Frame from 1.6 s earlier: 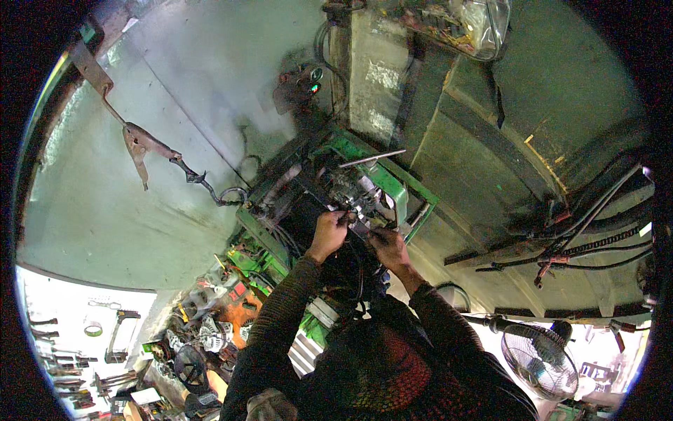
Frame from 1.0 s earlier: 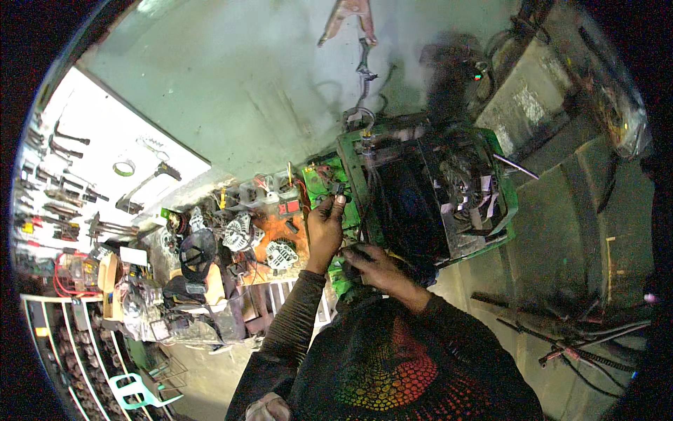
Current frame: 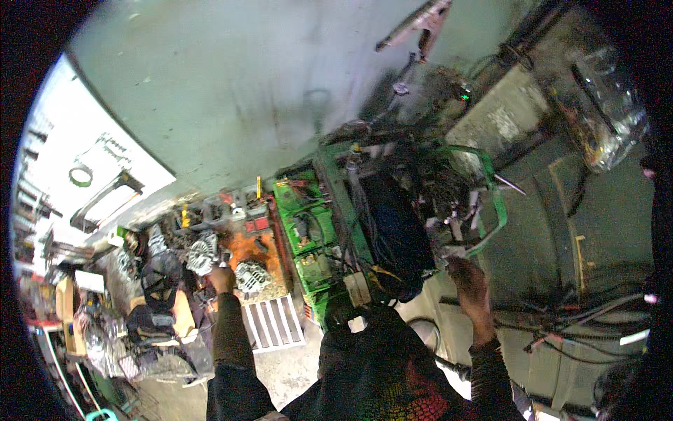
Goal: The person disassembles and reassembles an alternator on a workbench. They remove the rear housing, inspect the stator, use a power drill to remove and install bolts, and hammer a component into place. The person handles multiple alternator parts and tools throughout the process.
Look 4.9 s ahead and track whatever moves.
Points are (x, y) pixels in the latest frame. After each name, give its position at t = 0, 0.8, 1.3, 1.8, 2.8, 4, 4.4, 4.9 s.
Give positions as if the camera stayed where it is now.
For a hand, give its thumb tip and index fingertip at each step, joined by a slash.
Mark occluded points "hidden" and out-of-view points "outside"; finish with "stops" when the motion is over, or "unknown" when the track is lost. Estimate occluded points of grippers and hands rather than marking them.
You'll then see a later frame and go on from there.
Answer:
silver alternator with pulley and vented rear cover: (450, 200) (450, 200) (450, 200) (450, 200) hidden (431, 203) (440, 208) (468, 199)
steel T-handle clamp screw: (509, 184) (522, 182) (489, 185) (487, 176) hidden (510, 173) stops
left hand: (226, 264)/(220, 267) (393, 229)/(384, 212) (432, 224)/(429, 185) (427, 219)/(418, 180) (433, 215)/(426, 196) (413, 187)/(422, 184) (415, 182)/(428, 182) (467, 211)/(459, 191)
right hand: (454, 272)/(451, 261) (484, 185)/(489, 194) (473, 201)/(480, 170) (508, 140)/(500, 139) (493, 224)/(472, 220) (434, 229)/(443, 213) (444, 228)/(445, 213) (486, 211)/(486, 203)

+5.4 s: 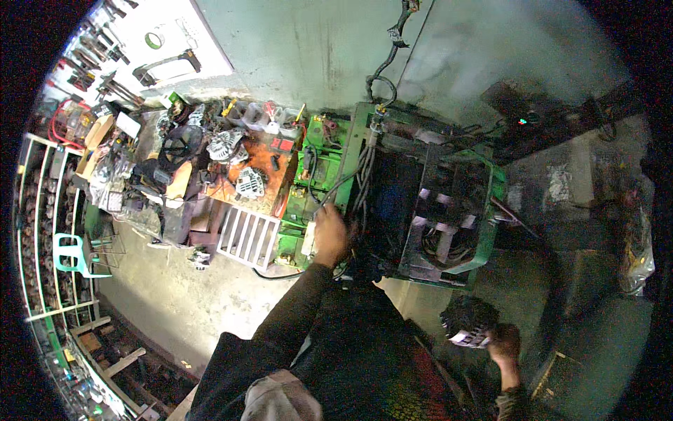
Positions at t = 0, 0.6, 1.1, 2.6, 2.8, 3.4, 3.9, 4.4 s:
silver alternator with pulley and vented rear cover: (469, 322) (414, 308) (198, 344) (95, 363) (93, 362) (95, 376) (101, 381) (98, 375)
yellow and black handled cutting pliers: (313, 243) (277, 250) (170, 330) (96, 384) (94, 384) (99, 396) (104, 400) (99, 393)
left hand: (356, 224)/(335, 209) (269, 225)/(280, 221) (162, 318)/(164, 313) (93, 377)/(99, 376) (92, 376)/(98, 378) (97, 390)/(100, 388) (104, 395)/(106, 391) (102, 389)/(101, 384)
right hand: (487, 332)/(492, 338) (429, 325)/(439, 318) (192, 354)/(207, 343) (85, 352)/(91, 353) (84, 352)/(88, 353) (88, 371)/(90, 367) (95, 379)/(95, 373) (95, 373)/(95, 367)

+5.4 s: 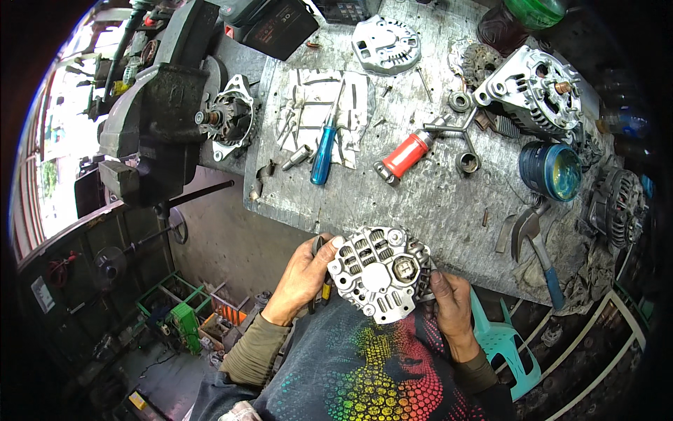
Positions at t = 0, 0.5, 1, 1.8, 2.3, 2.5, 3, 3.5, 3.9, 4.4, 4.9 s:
silver alternator with pulley and vented rear cover: (379, 274) (376, 274) (375, 271) (368, 260) (362, 257) (363, 248) (426, 249) (425, 244) (425, 236) (431, 250) (435, 239)
yellow and black handled cutting pliers: (321, 268) (319, 271) (320, 272) (317, 266) (312, 256) (310, 243) (383, 207) (373, 187) (331, 116) (325, 144) (325, 144)
left hand: (336, 238)/(344, 252) (334, 242)/(344, 255) (333, 241)/(343, 256) (325, 233)/(339, 249) (318, 226)/(331, 240) (321, 216)/(332, 230) (408, 211)/(389, 220) (396, 195)/(382, 194) (335, 126)/(314, 96) (426, 307)/(438, 229) (430, 287)/(434, 187)
right hand: (435, 273)/(427, 296) (430, 276)/(418, 294) (429, 273)/(419, 295) (421, 264)/(407, 285) (417, 264)/(414, 292) (416, 258)/(409, 281) (460, 273)/(443, 276) (448, 276)/(437, 278) (522, 210)/(531, 199) (516, 235)/(508, 225) (516, 251)/(513, 238)

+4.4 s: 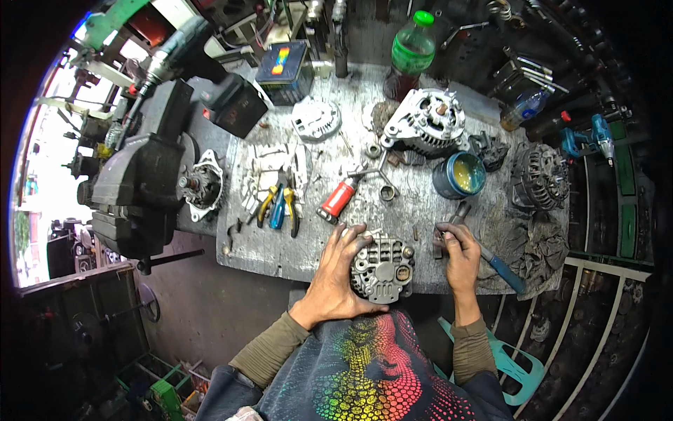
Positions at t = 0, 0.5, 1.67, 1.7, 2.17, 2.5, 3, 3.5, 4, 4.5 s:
short thin metal wire: (446, 236) (432, 219) hidden hidden hidden hidden hidden hidden hidden hidden
left hand: (384, 308)/(370, 235) (379, 285)/(364, 210) (373, 277)/(357, 206) stops
right hand: (446, 232)/(438, 228) (437, 232)/(433, 226) (407, 221)/(406, 200) (406, 221)/(405, 199) (405, 222)/(405, 201) (404, 224)/(405, 202) (404, 222)/(402, 204) (400, 212)/(400, 196) (393, 223)/(387, 200) (393, 224)/(387, 203)

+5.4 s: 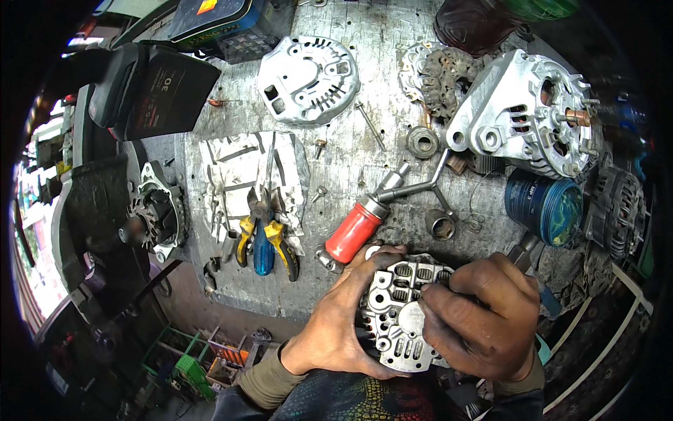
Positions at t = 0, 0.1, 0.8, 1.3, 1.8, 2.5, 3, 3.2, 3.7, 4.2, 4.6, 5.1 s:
silver alternator with pulley and vented rear cover: (408, 313) (408, 313) (422, 332) (421, 334) (423, 336) (421, 339) (419, 338) (416, 337) (425, 342) (427, 343) (430, 352) outside
left hand: (400, 371)/(394, 255) (399, 369)/(396, 257) (392, 389)/(420, 328) (388, 396)/(411, 324) (390, 389)/(414, 324) (389, 383)/(404, 322) (390, 384)/(400, 318) (386, 384)/(398, 317) (392, 384)/(402, 320) (391, 386)/(405, 319) (390, 387)/(408, 316) (413, 367)/(422, 300)
right hand: (427, 320)/(433, 294) (425, 326)/(431, 300) (442, 377)/(454, 361) (461, 369)/(475, 360) (465, 373)/(479, 364) (467, 374)/(483, 372) (470, 372)/(480, 368) (467, 373)/(478, 370) (458, 377)/(471, 372) (448, 371)/(459, 365) (448, 368)/(465, 361) (484, 248)/(487, 230)

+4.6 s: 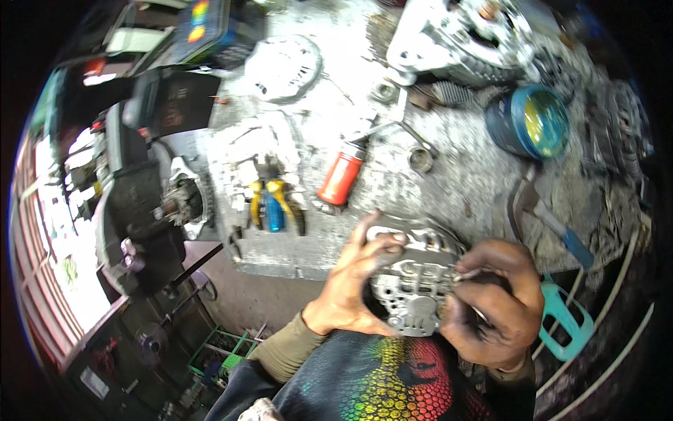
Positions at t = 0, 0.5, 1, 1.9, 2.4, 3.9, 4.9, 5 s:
silver alternator with pulley and vented rear cover: (413, 276) (426, 280) (435, 257) (404, 258) (412, 192) (395, 225) stops
small dark piece of sandpaper: hidden hidden hidden hidden hidden (169, 306) (139, 251) (137, 254)
stator ring with copper windings: hidden hidden hidden hidden hidden (83, 211) (119, 146) (124, 141)
left hand: (399, 340)/(402, 253) (424, 319)/(411, 232) (389, 241)/(388, 205) (358, 208)/(371, 243) (350, 174)/(373, 207) (163, 290)/(166, 284) (139, 249)/(142, 248) (137, 250)/(140, 249)
right hand: (449, 307)/(462, 293) (481, 184)/(480, 165) (482, 267)/(478, 248) (476, 231)/(457, 258) (469, 156)/(463, 192) (169, 323)/(167, 317) (128, 128)/(139, 119) (135, 128)/(145, 117)

